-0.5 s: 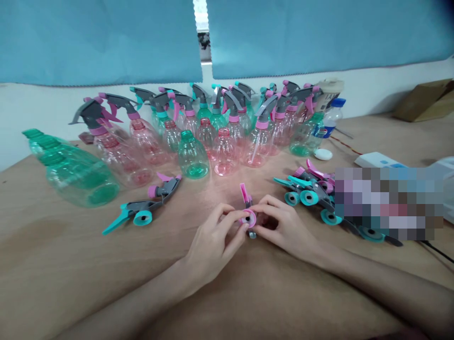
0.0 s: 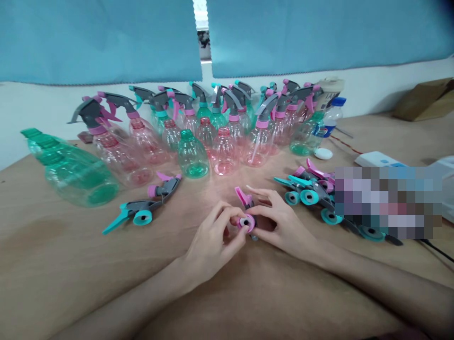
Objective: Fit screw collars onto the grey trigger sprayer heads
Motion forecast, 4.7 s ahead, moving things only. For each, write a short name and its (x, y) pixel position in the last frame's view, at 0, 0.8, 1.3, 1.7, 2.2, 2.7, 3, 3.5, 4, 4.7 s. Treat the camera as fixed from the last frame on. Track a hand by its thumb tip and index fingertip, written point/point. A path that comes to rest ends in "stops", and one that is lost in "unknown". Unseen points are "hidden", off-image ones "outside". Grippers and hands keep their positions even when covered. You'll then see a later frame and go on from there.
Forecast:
left hand: (243, 227)/(246, 224) (242, 231)/(243, 230) (240, 233)/(242, 232) (244, 234)/(244, 233) (242, 224)/(239, 227) (239, 218)/(244, 219) (239, 220)/(244, 223) (245, 225)/(243, 228) (243, 227)/(243, 226) (241, 229)/(243, 228)

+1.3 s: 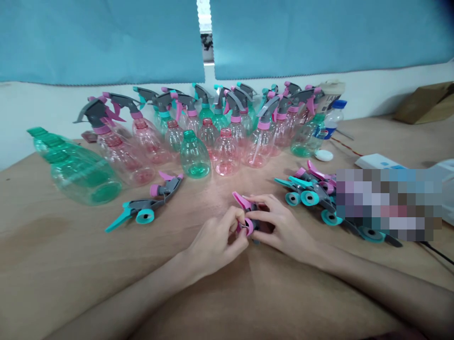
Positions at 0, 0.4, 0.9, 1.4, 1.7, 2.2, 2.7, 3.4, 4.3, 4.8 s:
left hand: (241, 232)/(243, 231) (245, 234)/(244, 232) (243, 224)/(240, 227) (240, 218)/(245, 219) (240, 220)/(245, 222) (246, 224)/(244, 227) (244, 227)/(244, 226) (242, 228)/(244, 227) (247, 233)/(249, 232) (249, 240)/(249, 233)

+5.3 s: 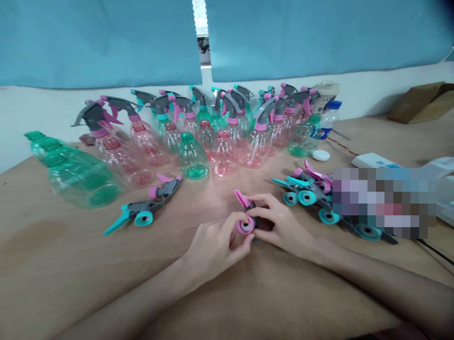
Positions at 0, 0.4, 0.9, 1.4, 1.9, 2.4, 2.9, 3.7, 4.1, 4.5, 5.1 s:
grey sprayer head with pink collar: (248, 218) (249, 218) (249, 216) (266, 215) (318, 179) (315, 183) (312, 186) stops
grey sprayer head with pink collar: (166, 189) (166, 189) (166, 189) (166, 189) (166, 189) (166, 189) (189, 206) (244, 212) stops
grey sprayer head with teal collar: (137, 212) (137, 212) (137, 212) (137, 212) (137, 212) (146, 211) (175, 225) (215, 228) (213, 226) (212, 225) (211, 217)
left hand: (246, 235)/(245, 224) (247, 242)/(250, 231) (247, 238)/(248, 225) (250, 236)/(251, 223) (245, 228)/(247, 218) (158, 209)/(158, 201) (187, 223)/(185, 203) (231, 229)/(225, 214) (227, 227)/(225, 215) (228, 234)/(233, 221) (226, 232)/(231, 225)
right hand: (249, 228)/(243, 220) (249, 228)/(244, 218) (249, 227)/(244, 217) (267, 228)/(261, 215) (316, 190)/(312, 184) (276, 222)/(265, 203) (206, 230)/(197, 218) (236, 225)/(234, 212) (249, 226)/(236, 216) (244, 231)/(237, 217) (243, 225)/(244, 211)

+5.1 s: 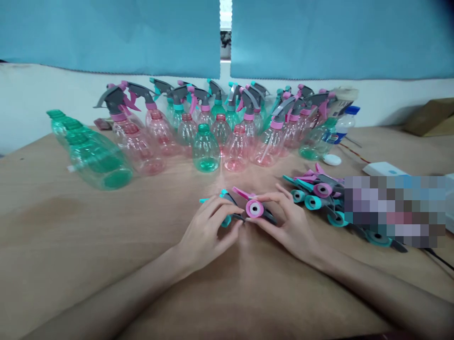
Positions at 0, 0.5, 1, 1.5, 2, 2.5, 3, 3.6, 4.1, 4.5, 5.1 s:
grey sprayer head with pink collar: (255, 208) (251, 214) (249, 213) (249, 219) (252, 213) (255, 205) (255, 207) (248, 226) (252, 224) stops
left hand: (238, 222)/(244, 216) (244, 230)/(254, 215) (245, 228)/(254, 217) (244, 225)/(251, 223) (250, 228)/(249, 233) (237, 220)/(239, 221) (237, 221)/(239, 218) (242, 228)/(248, 224) (245, 233)/(259, 225) (252, 247)/(259, 235) (258, 254)/(257, 237)
right hand: (254, 217)/(256, 204) (251, 226)/(247, 209) (249, 226)/(246, 213) (247, 232)/(245, 216) (250, 223)/(250, 214) (253, 219)/(252, 205) (252, 221)/(252, 209) (246, 243)/(245, 223) (248, 243)/(249, 224) (250, 236)/(246, 221) (250, 237)/(247, 222)

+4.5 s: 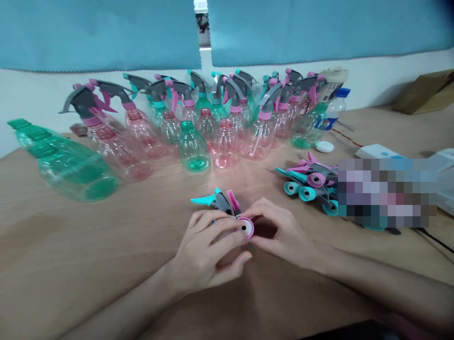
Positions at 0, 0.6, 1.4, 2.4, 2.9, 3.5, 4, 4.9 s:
grey sprayer head with pink collar: (245, 224) (245, 223) (245, 220) (244, 219) (247, 207) (361, 144) (328, 190) (326, 188)
grey sprayer head with teal collar: (219, 201) (219, 201) (219, 201) (219, 201) (219, 201) (222, 212) (221, 208) (217, 211)
left hand: (246, 250)/(252, 237) (253, 256)/(250, 239) (238, 236)/(242, 224) (243, 239)/(243, 228) (232, 229)/(237, 225) (225, 221)/(229, 219) (222, 214)/(224, 212) (205, 202)/(208, 201)
right hand: (244, 238)/(239, 223) (243, 239)/(239, 224) (245, 236)/(242, 223) (244, 234)/(240, 221) (245, 222)/(244, 204) (347, 155)/(346, 142) (318, 200)/(317, 186) (217, 230)/(207, 214)

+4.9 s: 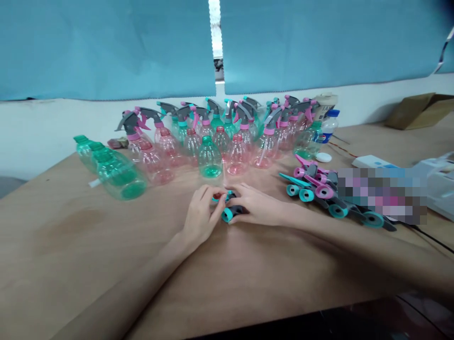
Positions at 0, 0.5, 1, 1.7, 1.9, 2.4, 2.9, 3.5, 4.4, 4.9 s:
grey sprayer head with pink collar: (325, 190) (325, 190) (325, 190) (325, 190) (325, 190) (325, 190) (325, 190) (309, 187) (296, 192) (275, 214)
grey sprayer head with teal collar: (231, 208) (252, 205) (255, 208) (252, 209) (249, 209) (245, 208) (248, 205) (260, 202) (258, 204) (248, 208)
grey sprayer head with teal collar: (293, 185) (293, 185) (293, 185) (293, 185) (293, 185) (293, 185) (293, 185) (283, 182) (278, 180) (272, 179)
grey sprayer head with teal collar: (338, 208) (338, 208) (338, 208) (338, 208) (338, 208) (338, 208) (338, 208) (319, 204) (312, 205) (310, 200)
grey sprayer head with pink collar: hidden hidden hidden hidden hidden hidden (330, 174) (327, 172) (314, 178) (314, 178)
left hand: (223, 197)/(225, 196) (238, 212)/(239, 206) (248, 224)/(253, 209) (248, 221)/(253, 210) (251, 221)/(252, 210) (248, 218)/(249, 211) (253, 215)/(254, 209) (264, 211)/(266, 205) (261, 214)/(263, 208) (248, 217)/(251, 212)
right hand: (232, 223)/(224, 209) (252, 216)/(250, 208) (257, 216)/(254, 208) (254, 215)/(248, 208) (253, 217)/(247, 208) (270, 223)/(262, 200) (363, 195)/(362, 177) (310, 197)/(303, 181) (289, 209)/(283, 189) (263, 217)/(253, 204)

